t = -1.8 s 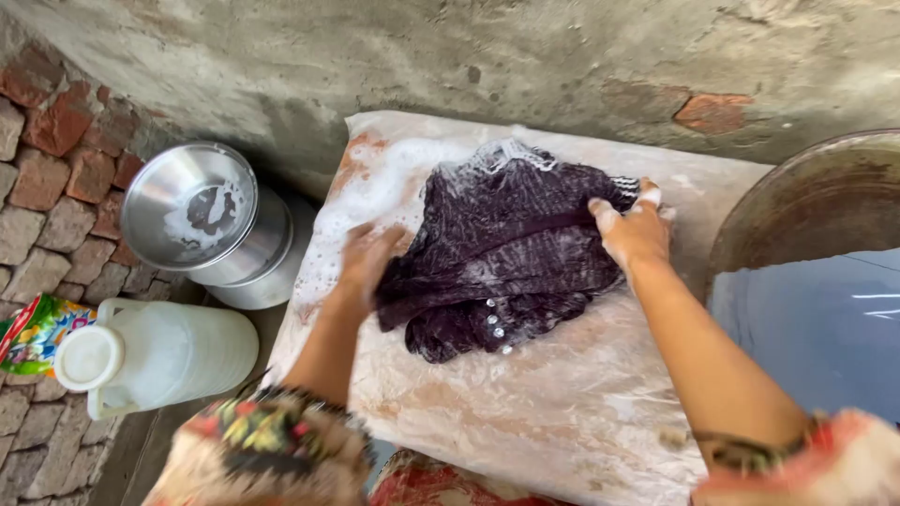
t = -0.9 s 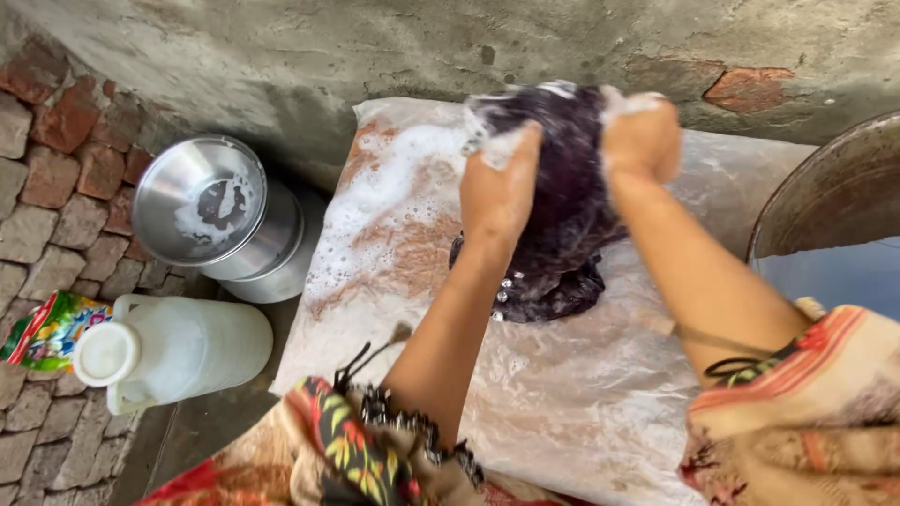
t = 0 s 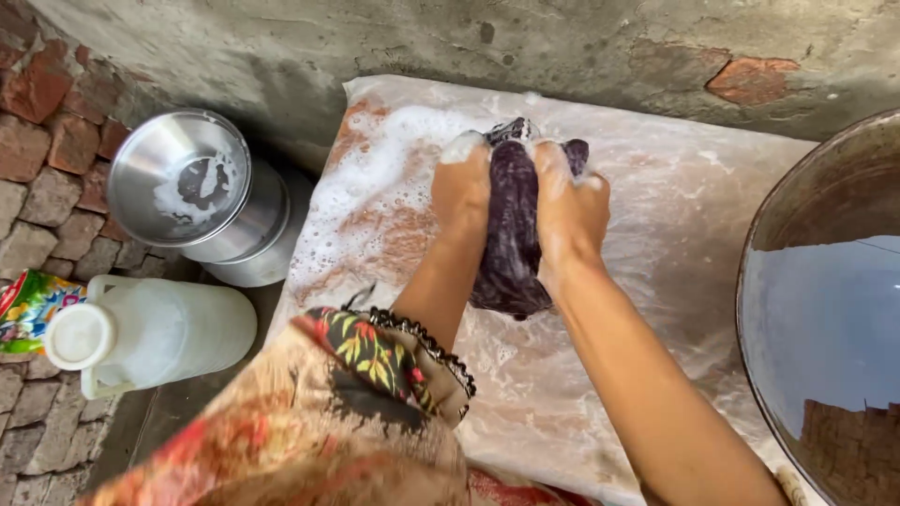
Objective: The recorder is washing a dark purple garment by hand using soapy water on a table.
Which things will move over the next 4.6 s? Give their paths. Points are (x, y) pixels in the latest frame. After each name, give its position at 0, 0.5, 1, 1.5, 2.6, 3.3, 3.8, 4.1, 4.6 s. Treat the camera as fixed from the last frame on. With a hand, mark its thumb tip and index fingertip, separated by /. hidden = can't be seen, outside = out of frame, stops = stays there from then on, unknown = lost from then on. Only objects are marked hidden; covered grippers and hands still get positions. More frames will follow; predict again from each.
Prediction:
dark purple garment with white trim: (513, 222) (591, 232) (529, 226) (561, 204) (542, 221) (523, 239) (519, 249) (525, 252) (556, 238)
left hand: (483, 148)/(476, 163) (568, 215)/(509, 209) (496, 172)/(508, 203) (536, 147)/(534, 152) (528, 118)/(500, 141) (536, 242)/(507, 175) (491, 227)/(491, 225) (488, 217)/(484, 212) (509, 181)/(463, 140)
right hand: (542, 140)/(567, 176) (661, 165)/(688, 145) (565, 159)/(564, 181) (607, 123)/(582, 141) (587, 131)/(574, 139) (555, 269)/(565, 232) (564, 236)/(563, 234) (547, 214)/(568, 196) (607, 169)/(627, 184)

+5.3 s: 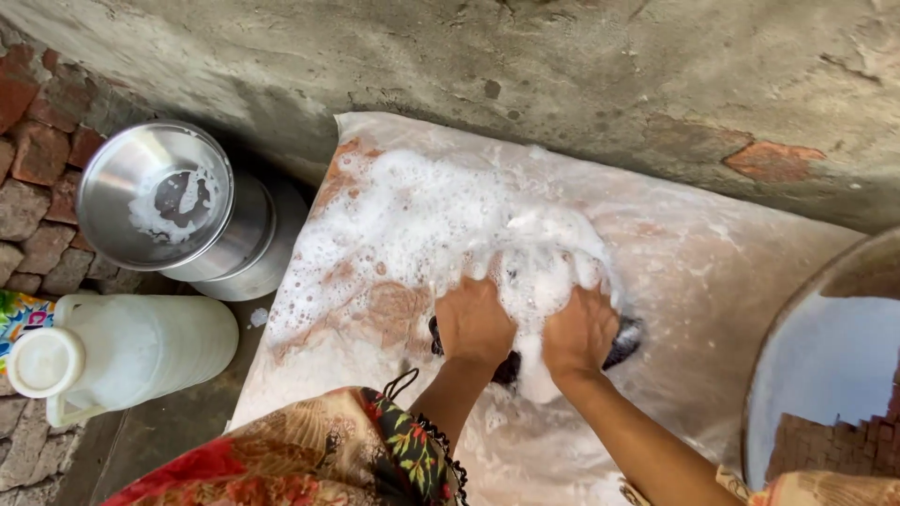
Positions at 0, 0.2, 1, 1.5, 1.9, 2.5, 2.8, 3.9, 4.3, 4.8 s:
dark purple garment with white trim: (532, 326) (532, 314) (536, 317) (525, 318) (541, 294) (491, 318) (490, 315) (498, 317) (482, 340) (497, 334)
left hand: (492, 310)/(488, 301) (501, 282)/(483, 270) (511, 312)/(490, 303) (488, 284)/(486, 282) (518, 234)/(510, 229) (500, 308)/(400, 259) (460, 303)/(408, 291) (463, 339)/(465, 314) (480, 322)/(470, 287) (500, 267)/(497, 248)
right hand: (550, 245)/(568, 240) (548, 238)/(564, 229) (566, 331)/(585, 292) (569, 311)/(579, 298) (599, 270)/(587, 256) (516, 370)/(520, 318) (522, 313)/(552, 262) (471, 355)/(477, 304) (585, 296)/(583, 305) (574, 294)/(572, 258)

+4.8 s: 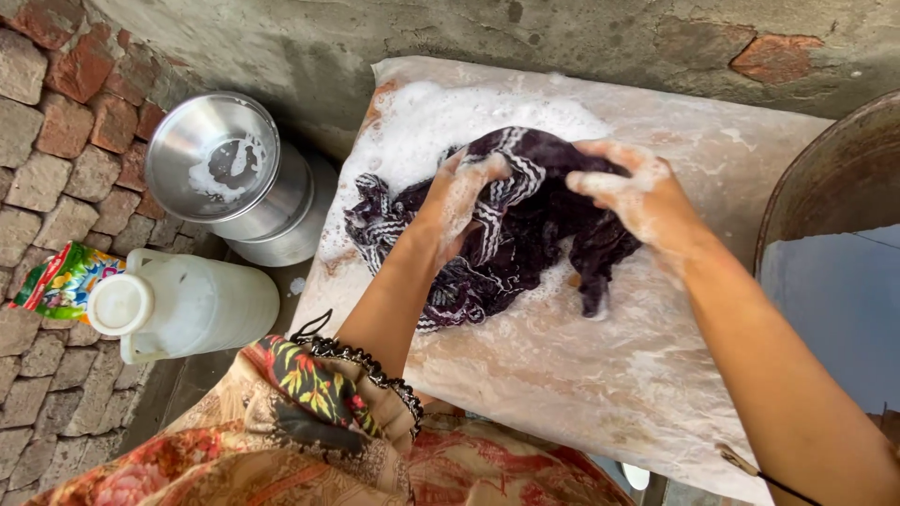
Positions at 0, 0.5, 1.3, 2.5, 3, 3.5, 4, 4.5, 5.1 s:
dark purple garment with white trim: (506, 232) (508, 230) (508, 222) (484, 222) (479, 222) (493, 226) (484, 220) (490, 230) (509, 221)
left hand: (507, 166)/(504, 160) (498, 163)/(513, 163) (437, 134)/(449, 144) (527, 165)/(548, 175) (544, 173)/(568, 184) (556, 181)/(539, 193) (577, 142)/(554, 163) (549, 157)/(532, 179) (454, 122)/(455, 134)
right hand: (573, 181)/(572, 159) (555, 206)/(544, 225) (641, 180)/(615, 181) (550, 151)/(547, 140) (567, 150)/(581, 147) (580, 176)/(574, 185) (610, 194)/(597, 178) (580, 199)/(581, 186) (659, 178)/(664, 161)

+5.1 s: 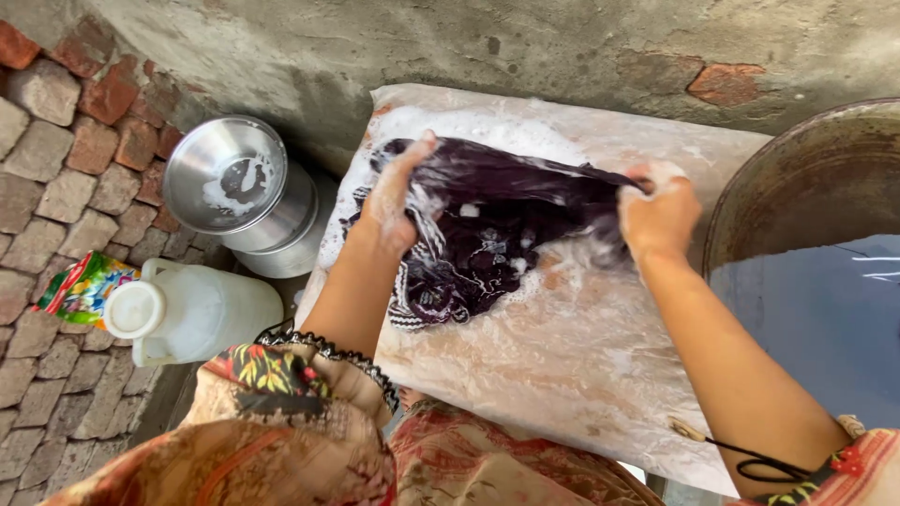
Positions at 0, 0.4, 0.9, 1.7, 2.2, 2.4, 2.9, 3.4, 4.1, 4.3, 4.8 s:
dark purple garment with white trim: (485, 225) (487, 231) (474, 228) (489, 245) (477, 240) (470, 233) (451, 235) (450, 230) (449, 235) (459, 227) (467, 229)
left hand: (434, 138)/(438, 149) (411, 167)/(414, 167) (412, 188)/(413, 162) (510, 234)/(503, 194) (418, 162)/(432, 171) (471, 176)/(487, 178) (530, 175)/(550, 185) (513, 146)/(535, 157) (527, 145)/(552, 156) (525, 108)/(553, 159) (450, 144)/(476, 157)
right hand: (617, 187)/(621, 172) (636, 180)/(632, 180) (588, 253)/(617, 183) (581, 222)/(607, 184) (547, 240)/(573, 220) (560, 149)/(571, 162) (517, 151)/(528, 170) (542, 124)/(547, 152) (529, 130)/(536, 156) (543, 106)/(559, 148) (544, 180)/(536, 199)

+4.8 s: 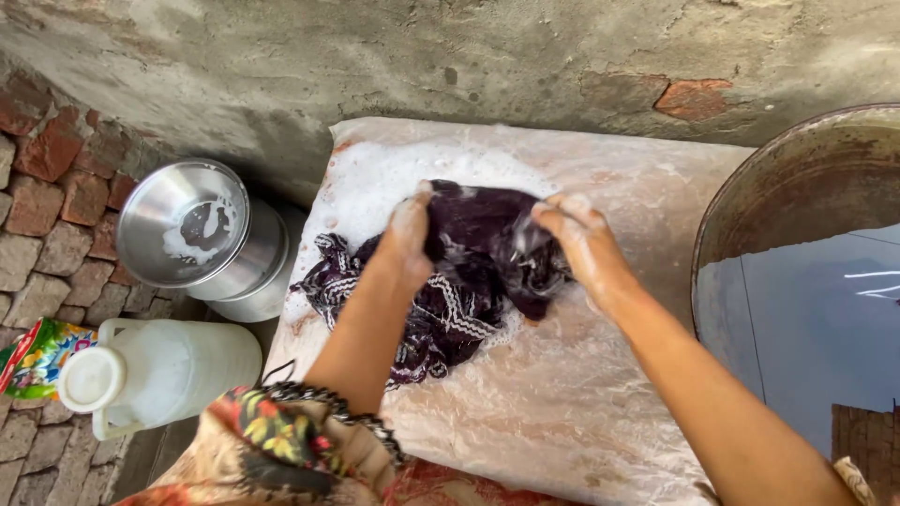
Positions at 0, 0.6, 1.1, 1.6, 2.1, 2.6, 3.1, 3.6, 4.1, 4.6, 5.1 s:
dark purple garment with white trim: (450, 274) (432, 287) (448, 283) (467, 279) (474, 286) (473, 288) (473, 293) (482, 293) (478, 297) (469, 287) (475, 293)
left hand: (425, 187)/(453, 197) (521, 176)/(541, 200) (518, 240)/(509, 259) (469, 278)/(467, 258) (481, 238)/(458, 236) (446, 257)/(424, 243) (449, 279)/(442, 247) (469, 215)/(464, 198) (491, 208)/(476, 221) (468, 170)/(511, 200) (466, 157)/(496, 178)
right hand: (524, 224)/(518, 239) (479, 199)/(488, 209) (590, 241)/(600, 225) (531, 297)/(504, 285) (504, 260)/(502, 248) (533, 265)/(534, 266) (510, 243)/(507, 234) (610, 221)/(605, 199) (516, 204)/(513, 200) (472, 173)/(474, 212) (482, 162)/(487, 202)

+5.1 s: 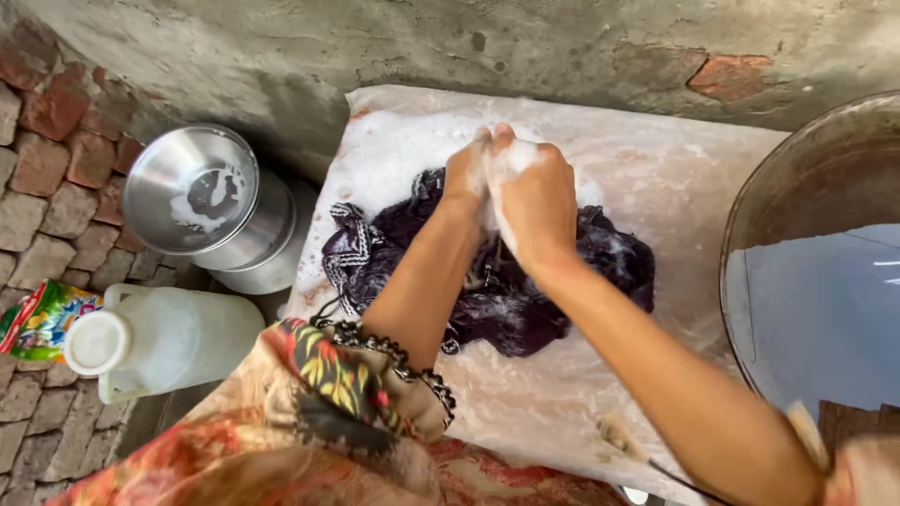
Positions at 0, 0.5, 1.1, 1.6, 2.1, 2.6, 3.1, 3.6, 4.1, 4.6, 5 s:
dark purple garment with white trim: (489, 267) (501, 264) (498, 268) (493, 257) (475, 259) (489, 258) (497, 249) (496, 254) (495, 250) (494, 256) (493, 258)
left hand: (486, 127)/(515, 150) (515, 173)/(521, 187) (526, 213)/(512, 199) (481, 140)/(496, 157) (485, 133)/(531, 148) (512, 145)/(525, 172) (528, 165)/(530, 188) (584, 183)/(559, 201) (578, 183)/(525, 165) (534, 188)/(503, 178) (523, 199)/(488, 200)
right hand: (506, 128)/(507, 173) (545, 155)/(535, 167) (542, 175)/(539, 165) (552, 167)/(548, 185) (500, 148)/(514, 157) (560, 129)/(581, 149) (602, 113)/(568, 138) (571, 127)/(572, 164) (571, 130)/(578, 145) (576, 148)/(572, 182) (565, 164)/(551, 190)

